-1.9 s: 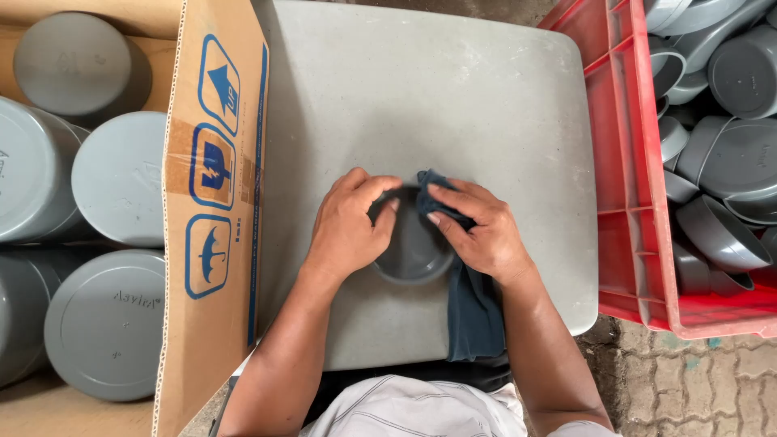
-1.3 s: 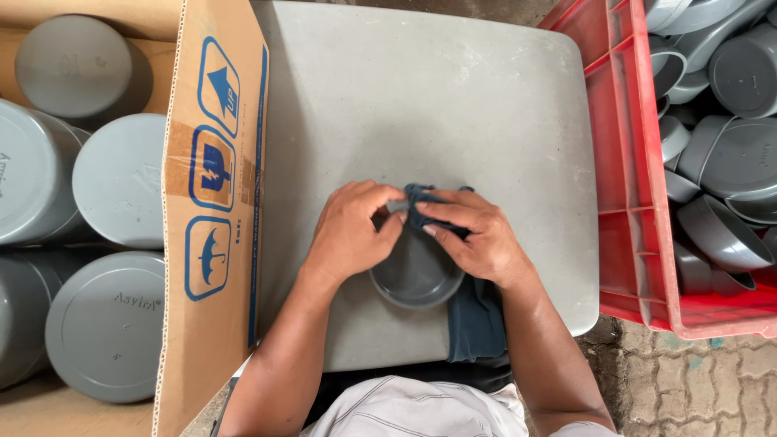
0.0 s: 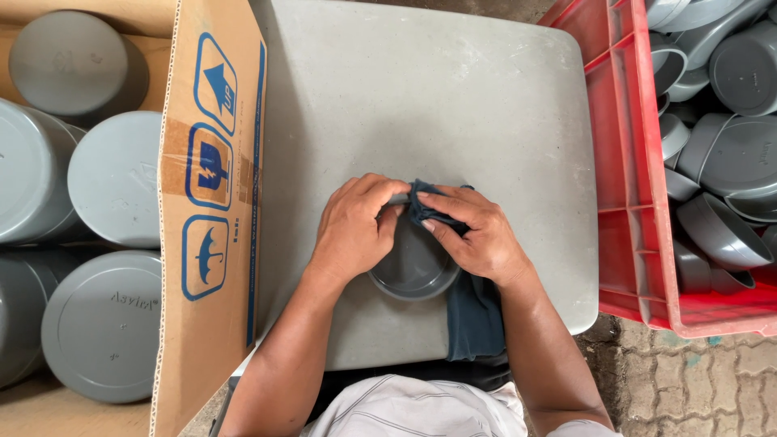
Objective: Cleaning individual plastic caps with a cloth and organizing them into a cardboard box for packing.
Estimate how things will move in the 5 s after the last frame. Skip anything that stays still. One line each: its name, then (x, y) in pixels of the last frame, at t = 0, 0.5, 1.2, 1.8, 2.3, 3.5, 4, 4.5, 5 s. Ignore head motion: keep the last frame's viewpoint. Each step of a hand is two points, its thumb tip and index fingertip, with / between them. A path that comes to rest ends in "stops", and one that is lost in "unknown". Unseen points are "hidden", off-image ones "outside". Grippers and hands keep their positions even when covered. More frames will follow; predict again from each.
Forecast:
gray plastic cap: (413, 250) (412, 251) (412, 233) (414, 237) (413, 237) (416, 259) (417, 258) (419, 261) (413, 249)
left hand: (396, 208)/(408, 193) (394, 209)/(399, 205) (377, 200)/(395, 169) (385, 206)/(403, 190) (380, 204)/(398, 189) (405, 221)/(413, 207) (403, 218)/(409, 207) (404, 222)/(415, 201) (393, 212)/(405, 192)
right hand: (426, 222)/(421, 198) (426, 222)/(421, 198) (435, 212)/(434, 186) (438, 212)/(439, 190) (437, 213)/(438, 190) (426, 228)/(420, 212) (427, 227)/(422, 210) (426, 227)/(422, 210) (437, 218)/(454, 187)

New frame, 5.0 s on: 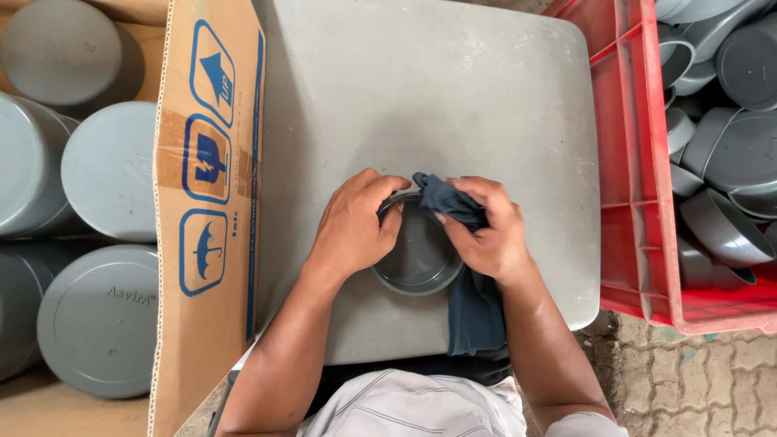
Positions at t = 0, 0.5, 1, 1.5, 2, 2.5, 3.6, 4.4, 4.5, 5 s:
gray plastic cap: (416, 245) (412, 245) (413, 240) (414, 247) (416, 237) (417, 212) (422, 238) (417, 221) (420, 229) (424, 232)
left hand: (396, 208)/(409, 188) (392, 204)/(404, 175) (391, 202)/(404, 184) (401, 210)/(403, 202) (386, 201)/(376, 182) (383, 190)/(388, 168) (398, 202)/(409, 175) (386, 192)/(404, 167) (388, 198)/(406, 176) (392, 199)/(408, 175)
right hand: (441, 214)/(459, 183) (423, 219)/(430, 176) (432, 210)/(424, 202) (415, 222)/(423, 186) (408, 203)/(412, 179) (426, 188)/(440, 170) (416, 204)/(423, 191) (432, 196)/(446, 186) (425, 199)/(439, 187) (428, 203)/(443, 192)

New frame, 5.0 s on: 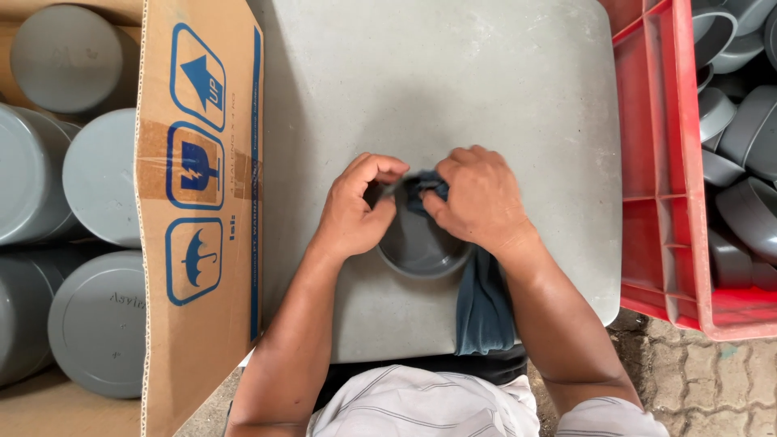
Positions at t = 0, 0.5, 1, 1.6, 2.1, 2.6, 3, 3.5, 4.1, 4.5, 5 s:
left hand: (390, 196)/(405, 170) (392, 203)/(403, 171) (390, 207)/(403, 178) (402, 200)/(411, 186) (398, 209)/(405, 186) (389, 204)/(395, 178) (384, 195)/(400, 172) (387, 196)/(404, 167) (392, 202)/(402, 171) (393, 201)/(402, 164) (388, 199)/(402, 171)
right hand: (430, 197)/(446, 185) (426, 198)/(438, 189) (424, 204)/(432, 188) (417, 208)/(421, 185) (421, 205)/(428, 188) (430, 200)/(441, 185) (434, 194)/(451, 182) (430, 191)/(452, 186) (415, 198)/(431, 184) stops

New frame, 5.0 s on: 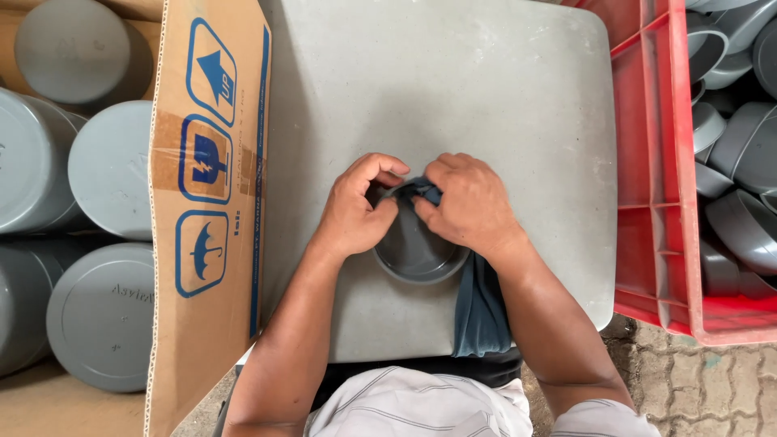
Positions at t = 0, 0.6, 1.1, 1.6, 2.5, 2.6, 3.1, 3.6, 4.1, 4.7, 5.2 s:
gray plastic cap: (420, 234) (415, 213) (411, 208) (411, 213) (420, 210) (420, 209) (420, 204) (429, 214) (417, 221) stops
dark blue cloth: (478, 278) (475, 272) (471, 297) (467, 298) (462, 311) (461, 314) (464, 316) (468, 326) (471, 327) stops
left hand: (390, 199)/(406, 172) (383, 183)/(395, 160) (383, 177)/(393, 156) (385, 180)/(396, 160) (387, 172)/(396, 155) (388, 171)/(397, 155) (386, 171)/(401, 156) (395, 187)/(395, 162) (394, 176)/(413, 167) (397, 193)/(399, 170) (393, 176)/(411, 163)
right hand: (420, 200)/(434, 189) (430, 187)/(455, 168) (412, 212)/(413, 186) (424, 202)/(419, 200) (406, 247)/(389, 237) (401, 237)/(395, 214) (387, 243)/(390, 211) (380, 271)/(424, 202) (371, 301)/(390, 226) (373, 289)/(407, 209) (374, 275)/(408, 207)

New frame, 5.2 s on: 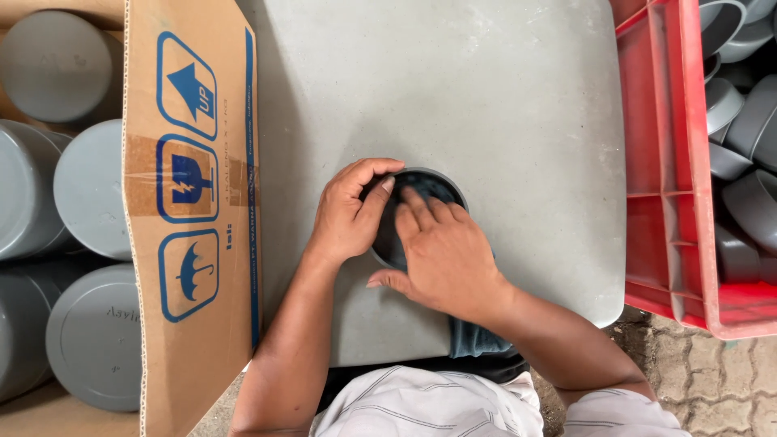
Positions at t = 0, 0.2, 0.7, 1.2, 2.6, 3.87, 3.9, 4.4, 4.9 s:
dark blue cloth: (474, 336) (468, 344) (472, 343) (443, 198) (476, 334) stops
left hand: (387, 181)/(404, 166) (387, 180)/(400, 164) (383, 175)/(383, 168) (382, 177)/(396, 177) (386, 178)/(374, 173) (384, 181)/(390, 164) (384, 182)/(392, 166) (391, 189)/(386, 171) (381, 180)/(392, 164)
right hand: (373, 281)/(405, 209) (375, 272)/(420, 222) (378, 311)/(376, 255) (391, 267)/(422, 214) (393, 302)/(394, 243) (380, 283)/(387, 225) (380, 281)/(387, 216) (385, 281)/(399, 198) (378, 290)/(382, 229)

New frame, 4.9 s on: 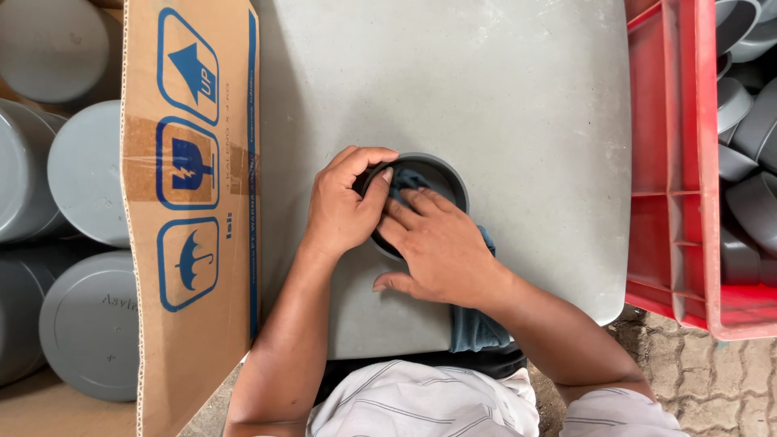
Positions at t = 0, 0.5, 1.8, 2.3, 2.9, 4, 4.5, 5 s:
gray plastic cap: (415, 206) (412, 187) (406, 186) (382, 216) (40, 353) outside outside outside
dark blue cloth: (475, 325) (473, 323) (483, 306) (483, 306) (483, 306) hidden hidden hidden
left hand: (386, 173)/(397, 157) (364, 157)/(376, 153) (398, 244)/(341, 173) (413, 293)/(357, 211) outside outside outside outside
right hand: (379, 285)/(385, 223) (390, 254)/(384, 226) (436, 172)/(451, 122) (423, 193)/(437, 137) outside/(24, 290) outside outside outside

